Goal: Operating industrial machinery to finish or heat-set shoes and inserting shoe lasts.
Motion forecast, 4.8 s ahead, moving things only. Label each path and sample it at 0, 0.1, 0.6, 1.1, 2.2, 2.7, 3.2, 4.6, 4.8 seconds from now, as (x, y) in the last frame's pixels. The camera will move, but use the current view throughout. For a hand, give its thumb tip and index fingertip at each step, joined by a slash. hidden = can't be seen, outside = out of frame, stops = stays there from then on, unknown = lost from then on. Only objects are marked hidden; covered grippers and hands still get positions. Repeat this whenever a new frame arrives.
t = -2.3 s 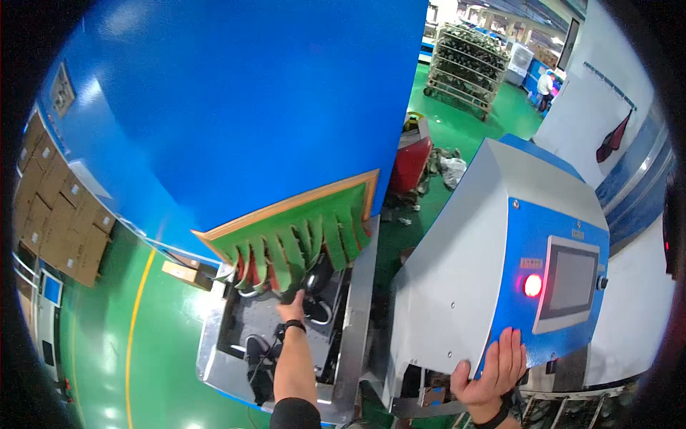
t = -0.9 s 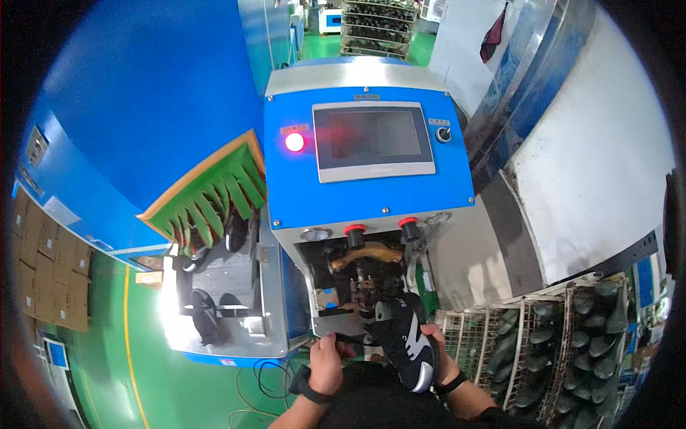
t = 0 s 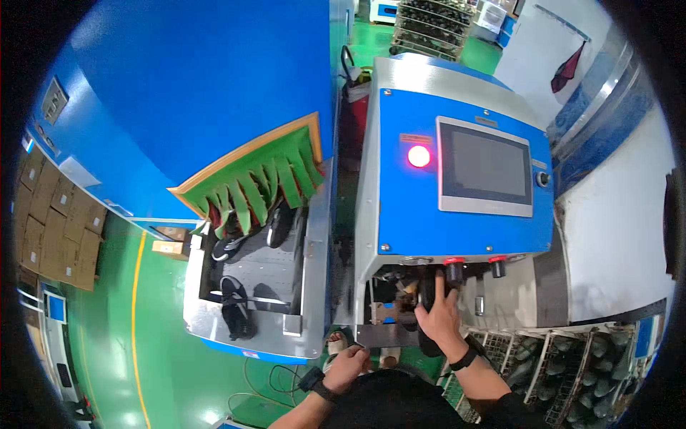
black sneaker with white trim: (236, 308) (236, 308) (236, 308) (236, 308) (236, 308) (236, 308) (236, 308) outside outside
black sneaker with white trim: (430, 306) (427, 305) (413, 348) hidden hidden (361, 370) (208, 315) hidden hidden
left hand: (365, 351)/(369, 357) (362, 346)/(366, 352) (374, 337)/(383, 353) (373, 357)/(377, 361) (506, 365)/(504, 362) (320, 371)/(322, 360) (213, 329)/(207, 329) unknown
right hand: (422, 308)/(441, 274) (421, 309)/(441, 277) (403, 372)/(406, 355) (412, 342)/(420, 324) unknown

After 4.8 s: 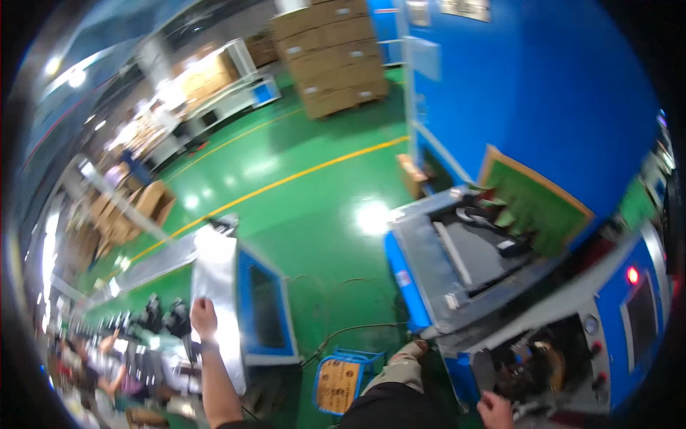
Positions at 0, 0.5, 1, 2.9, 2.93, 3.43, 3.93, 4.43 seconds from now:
black sneaker with white trim: (514, 248) (514, 248) (506, 245) outside outside (530, 391) (530, 383) (508, 399)
dark green shoe last: hidden hidden hidden (508, 410) (511, 404) (518, 396) (526, 389) (533, 381)
left hand: (207, 301)/(206, 303) (482, 271)/(483, 258) (496, 258)/(489, 255) (481, 398)/(475, 394) (482, 398)/(477, 394) (470, 366)/(464, 367) (479, 358)/(460, 368) (501, 380)/(489, 397)
right hand: (482, 403)/(486, 393) (582, 299)/(600, 294) (572, 308)/(590, 309) outside outside/(524, 426) (525, 383)/(553, 375) (526, 375)/(551, 380) (479, 406)/(514, 400)

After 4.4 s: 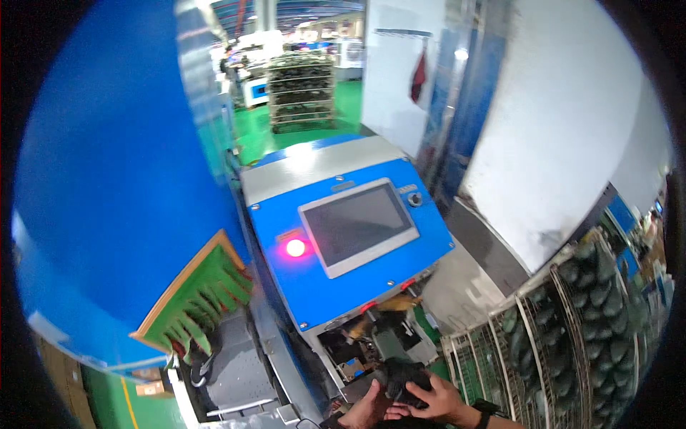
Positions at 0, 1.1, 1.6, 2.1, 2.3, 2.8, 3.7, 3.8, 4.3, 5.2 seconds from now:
black sneaker with white trim: (405, 381) hidden (409, 382) (230, 414) (233, 419) (221, 422) stops
black sneaker with white trim: (203, 368) (203, 368) (203, 368) (203, 368) (203, 368) (194, 364) (278, 391) (320, 390) (441, 387) (392, 343)
dark green shoe last: (387, 343) (570, 416) hidden hidden hidden hidden hidden hidden hidden hidden
dark green shoe last: hidden hidden hidden hidden hidden hidden (236, 386) (290, 399) (397, 375) hidden
left hand: (382, 386)/(399, 389) (440, 393)/(424, 393) (387, 394)/(382, 396) outside outside (204, 355)/(189, 353) (277, 407)/(272, 397) (337, 418)/(308, 397) (423, 414)/(415, 422) (364, 384)/(369, 385)
right hand: (410, 408)/(408, 381) (553, 419)/(565, 419) outside (413, 348)/(407, 336) (311, 319)/(315, 283) (311, 325)/(307, 291) (324, 392)/(322, 353) (344, 403)/(336, 365) (440, 374)/(428, 379) (380, 346)/(379, 315)

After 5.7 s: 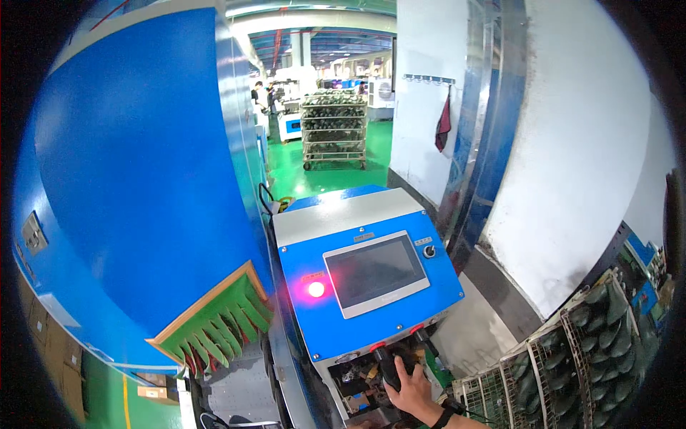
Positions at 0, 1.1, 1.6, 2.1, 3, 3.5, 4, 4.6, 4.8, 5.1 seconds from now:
black sneaker with white trim: (218, 423) hidden hidden hidden outside hidden hidden hidden hidden hidden
black sneaker with white trim: (394, 367) hidden hidden outside outside hidden hidden hidden hidden hidden
black sneaker with white trim: hidden hidden hidden hidden (210, 382) (210, 382) (210, 382) (224, 370) (248, 382) (309, 419)
dark green shoe last: hidden hidden hidden hidden hidden hidden hidden hidden (240, 390) outside
left hand: (370, 419)/(379, 423) (381, 421)/(381, 424) (414, 425)/(409, 422) outside outside unknown
right hand: (388, 390)/(400, 360) outside/(500, 422) unknown

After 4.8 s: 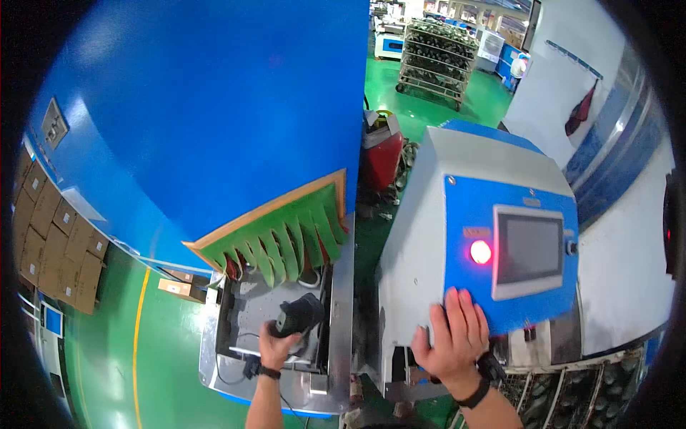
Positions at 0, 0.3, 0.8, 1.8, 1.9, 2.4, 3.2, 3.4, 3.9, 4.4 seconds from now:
black sneaker with white trim: (298, 316) (399, 414) outside (462, 374) (461, 371) (469, 371) (463, 415) (461, 425) outside outside
dark green shoe last: (281, 320) (360, 407) (428, 400) hidden hidden hidden hidden hidden (454, 378) (463, 389)
left hand: (293, 338)/(276, 328) (378, 426)/(364, 390) outside (417, 385)/(418, 393) (411, 386)/(414, 391) (425, 404)/(427, 411) (496, 369)/(492, 353) (455, 394)/(447, 378) (441, 422)/outside outside
right hand: (423, 332)/(434, 307) outside/(431, 374) (464, 408)/(455, 405) (452, 359)/(467, 326) (451, 361)/(470, 329) (450, 377)/(487, 354) (442, 386)/(468, 368) (443, 410)/(464, 389) outside/(490, 408) (465, 413)/(468, 390)

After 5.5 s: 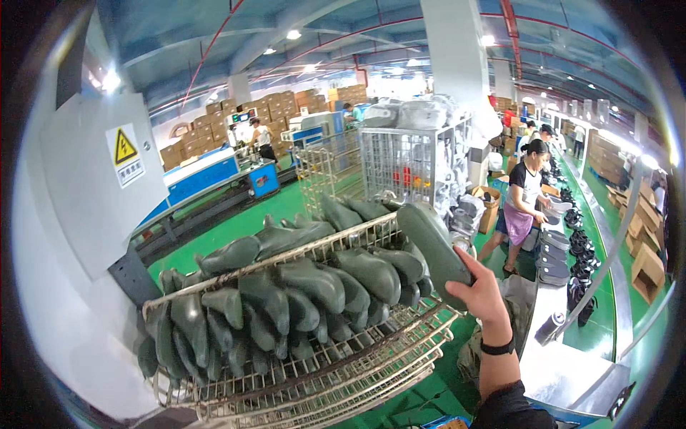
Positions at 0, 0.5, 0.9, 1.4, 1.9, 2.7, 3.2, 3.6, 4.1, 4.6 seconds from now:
dark green shoe last: (434, 252) (435, 231) (445, 245) (439, 242) (403, 241) (397, 225) hidden hidden hidden hidden
right hand: (450, 286)/(457, 249) (456, 234)/(446, 236) (471, 242)/(457, 254) (455, 239)/(468, 253) (430, 231)/(438, 242) (445, 259)/(446, 246) unknown

